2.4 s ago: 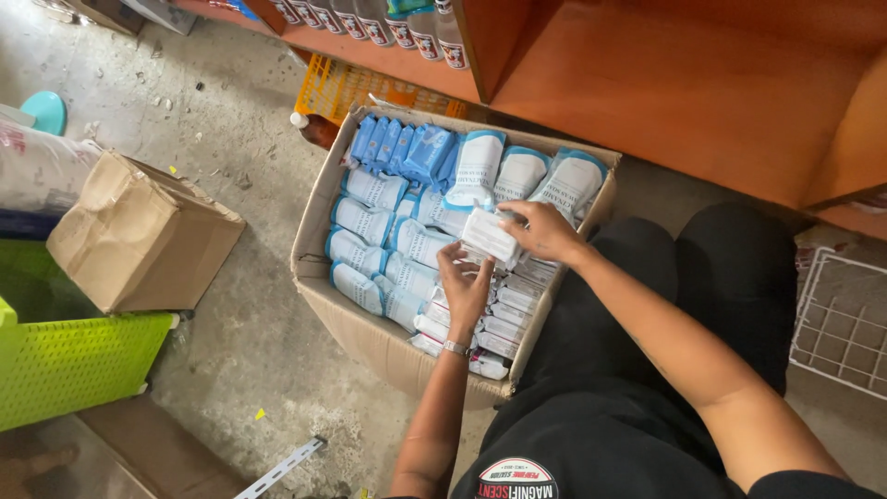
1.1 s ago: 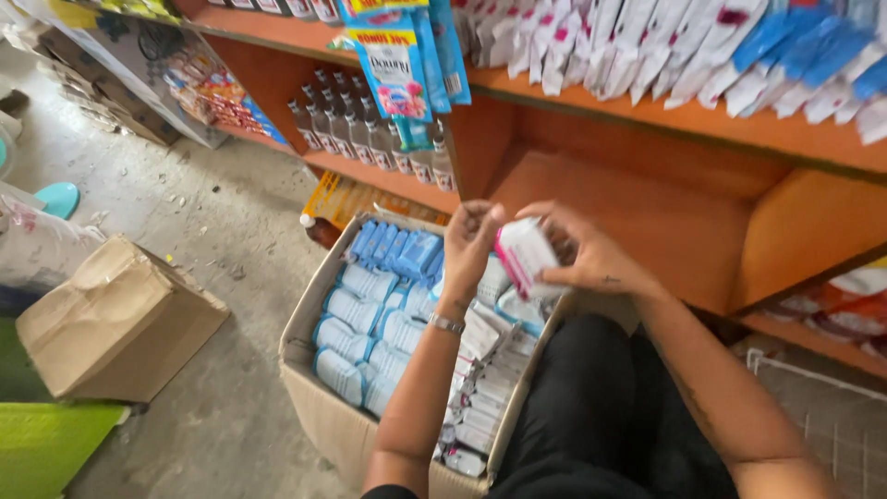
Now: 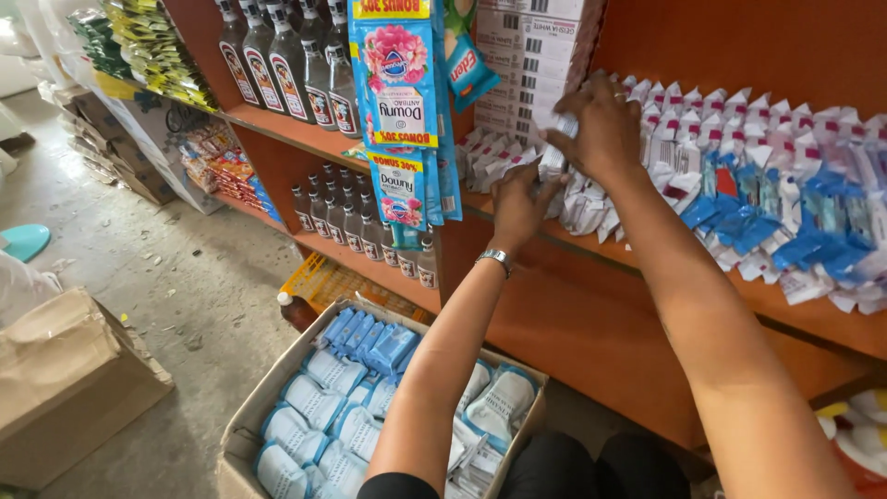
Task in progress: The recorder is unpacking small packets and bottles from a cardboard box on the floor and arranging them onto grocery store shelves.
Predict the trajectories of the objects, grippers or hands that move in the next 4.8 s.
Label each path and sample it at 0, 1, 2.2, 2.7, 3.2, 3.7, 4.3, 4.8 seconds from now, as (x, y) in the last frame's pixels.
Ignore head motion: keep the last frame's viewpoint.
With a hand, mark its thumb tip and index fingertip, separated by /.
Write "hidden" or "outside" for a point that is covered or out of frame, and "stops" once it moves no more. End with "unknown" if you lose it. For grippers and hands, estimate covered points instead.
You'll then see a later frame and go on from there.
white and pink soap packet: hidden hidden (425, 446) (443, 455) (447, 473) (466, 398) (515, 178) (523, 144)
left hand: (566, 180)/(553, 164) (540, 193)/(530, 166) (424, 459)/(411, 428) (415, 433)/(426, 424) (424, 435)/(440, 434) (447, 381)/(448, 360) (509, 227)/(502, 177) (517, 161)/(511, 130)
right hand: (547, 141)/(564, 113) (547, 145)/(560, 127) (423, 491)/(421, 426) (464, 440)/(441, 451) (476, 431)/(454, 443) (482, 396)/(473, 359) (510, 190)/(540, 142) (527, 156)/(525, 128)

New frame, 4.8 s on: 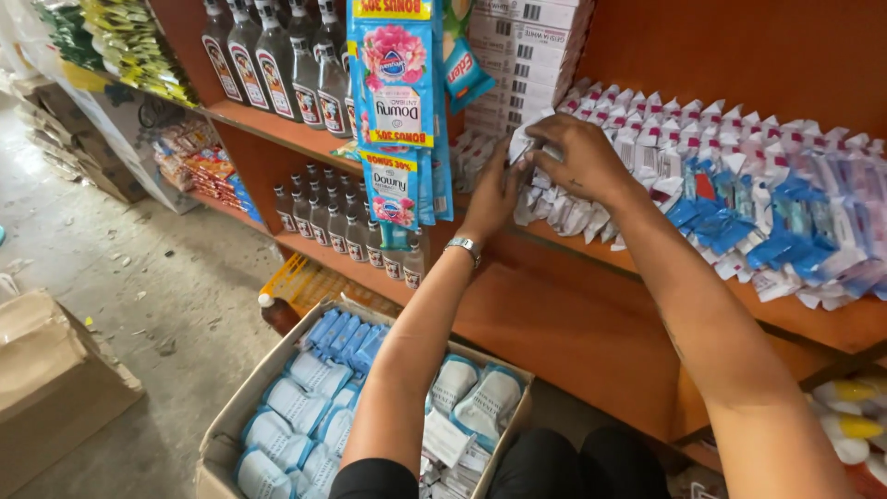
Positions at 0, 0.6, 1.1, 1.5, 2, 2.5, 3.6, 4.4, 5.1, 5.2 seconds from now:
white and pink soap packet: (443, 438) (443, 438) (443, 438) (443, 438) (457, 450) (454, 437) (451, 429) (511, 244) (513, 123) (514, 124)
left hand: (520, 162)/(515, 132) (525, 170)/(521, 140) (529, 176)/(511, 142) (495, 280)/(498, 261) (460, 442)/(462, 423) (434, 444)/(432, 421) (440, 405)/(445, 405) (482, 230)/(498, 215) (494, 146)/(495, 129) (494, 147)/(495, 129)
right hand: (531, 157)/(529, 130) (533, 162)/(540, 133) (539, 168)/(546, 134) (508, 286)/(509, 265) (460, 441)/(464, 421) (457, 468)/(461, 423) (481, 440)/(473, 411) (508, 289)/(509, 245) (502, 143)/(509, 109) (502, 144)/(510, 113)

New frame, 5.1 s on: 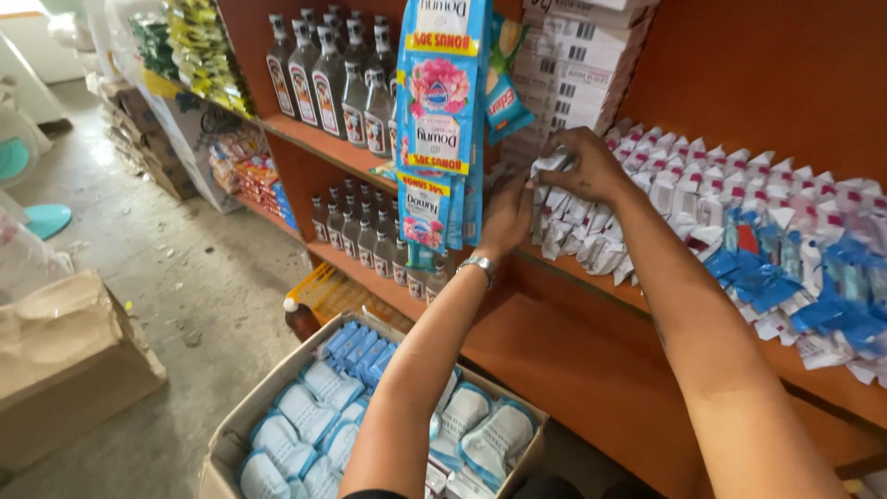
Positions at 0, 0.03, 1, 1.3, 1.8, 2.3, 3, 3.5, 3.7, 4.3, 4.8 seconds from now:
white pouch with blue edges: (435, 400) (435, 400) (435, 400) (435, 400) (429, 394) (435, 387) (422, 407) (275, 462) (292, 472) (283, 468) (283, 468)
white pouch with blue edges: (463, 414) (463, 414) (463, 414) (463, 414) (463, 414) (456, 408) (452, 422) (325, 452) (332, 460) stops
white pouch with blue edges: (499, 437) (499, 437) (499, 437) (499, 437) (485, 439) (469, 443) (468, 465) (379, 418) (347, 413) stops
left hand: (529, 184)/(532, 166) (529, 184)/(532, 167) (516, 259)/(513, 224) (467, 379)/(471, 355) (422, 410)/(398, 419) (443, 412)/(427, 420) (444, 441)/(445, 456) (314, 471)/(324, 468) (319, 486)/(327, 481) (413, 488)/(408, 479) (456, 487)/(465, 491)

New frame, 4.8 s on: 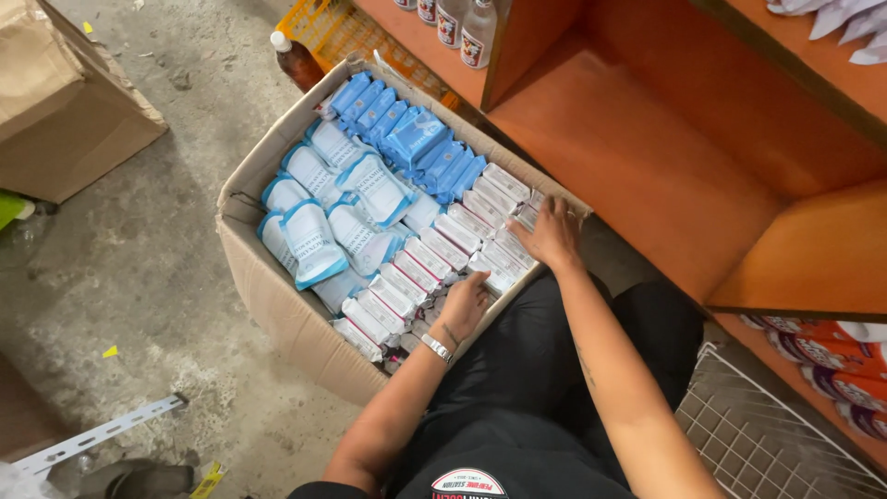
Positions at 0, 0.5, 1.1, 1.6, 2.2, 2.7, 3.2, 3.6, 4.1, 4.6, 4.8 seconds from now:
bunch of white soap packets: (509, 251) (503, 263) (498, 262) (501, 261) (459, 227) (494, 191) (510, 172) (512, 175) (512, 170) (490, 196) (479, 210)
left hand: (485, 272)/(493, 276) (488, 278)/(489, 281) (484, 286)/(480, 286) (500, 281)/(501, 278) (461, 232)/(462, 230) (497, 166)/(467, 164) (510, 154)/(473, 150) (502, 155)/(451, 166) (483, 148)/(469, 159) (486, 176)/(486, 169) (462, 192)/(481, 186)
right hand: (507, 223)/(550, 193) (494, 231)/(548, 199) (505, 235)/(540, 210) (504, 228)/(542, 214) (466, 189)/(482, 192) (521, 169)/(505, 176) (508, 207)/(508, 127) (513, 207)/(524, 131) (511, 194)/(533, 138) (520, 180)/(512, 183) (508, 191)/(498, 185)

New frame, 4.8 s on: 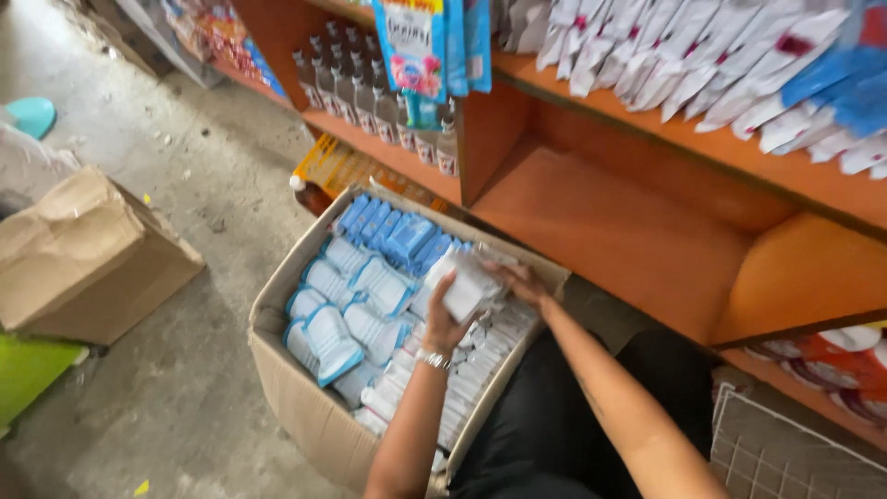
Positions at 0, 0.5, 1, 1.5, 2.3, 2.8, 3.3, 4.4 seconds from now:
bunch of white soap packets: (466, 284) (562, 159) outside outside outside stops
left hand: (450, 273)/(467, 265) (481, 199)/(504, 175) outside outside outside outside outside outside
right hand: (491, 265)/(485, 261) (574, 178)/(617, 109) outside outside outside outside outside outside

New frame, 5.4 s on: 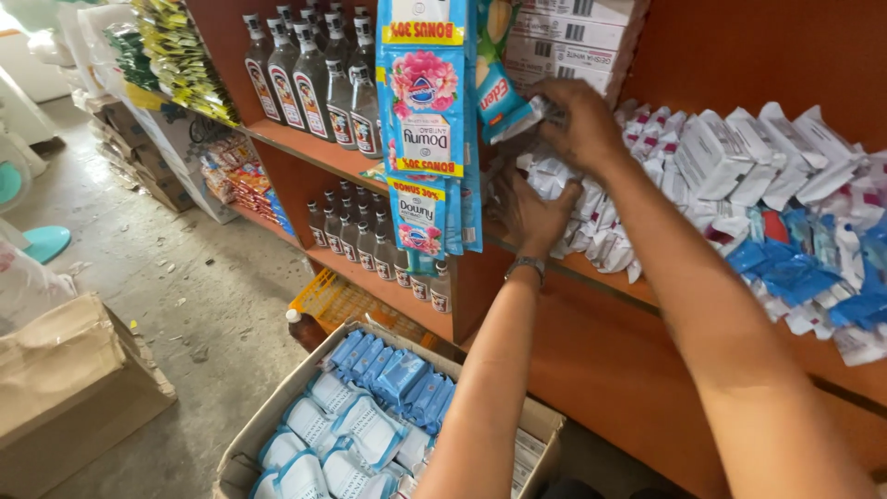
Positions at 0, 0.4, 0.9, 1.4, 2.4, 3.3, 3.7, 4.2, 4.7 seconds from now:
bunch of white soap packets: (762, 157) (762, 157) (762, 157) (762, 157) (762, 157) (762, 157) (762, 157) (822, 144) (884, 132)
white and pink soap packet: (520, 121) (506, 145) (514, 153) hidden hidden hidden hidden hidden hidden
white and pink soap packet: (707, 157) (707, 157) (707, 157) (712, 156) (562, 96) (503, 144) (505, 146) hidden hidden
left hand: (579, 187)/(511, 157) (579, 183)/(498, 165) (572, 183)/(492, 152) (578, 185)/(503, 158) (577, 185)/(494, 158) (565, 186)/(490, 162) (570, 188)/(493, 161) (586, 168)/(514, 150) (822, 189)/(829, 124)
right hand: (541, 129)/(534, 91) (526, 148)/(513, 119) (543, 159)/(514, 143) (688, 124)/(730, 118) (574, 110)/(577, 72) (507, 133)/(504, 123) (519, 152)/(506, 138) (777, 142)/(785, 112) (826, 147)/(835, 119)

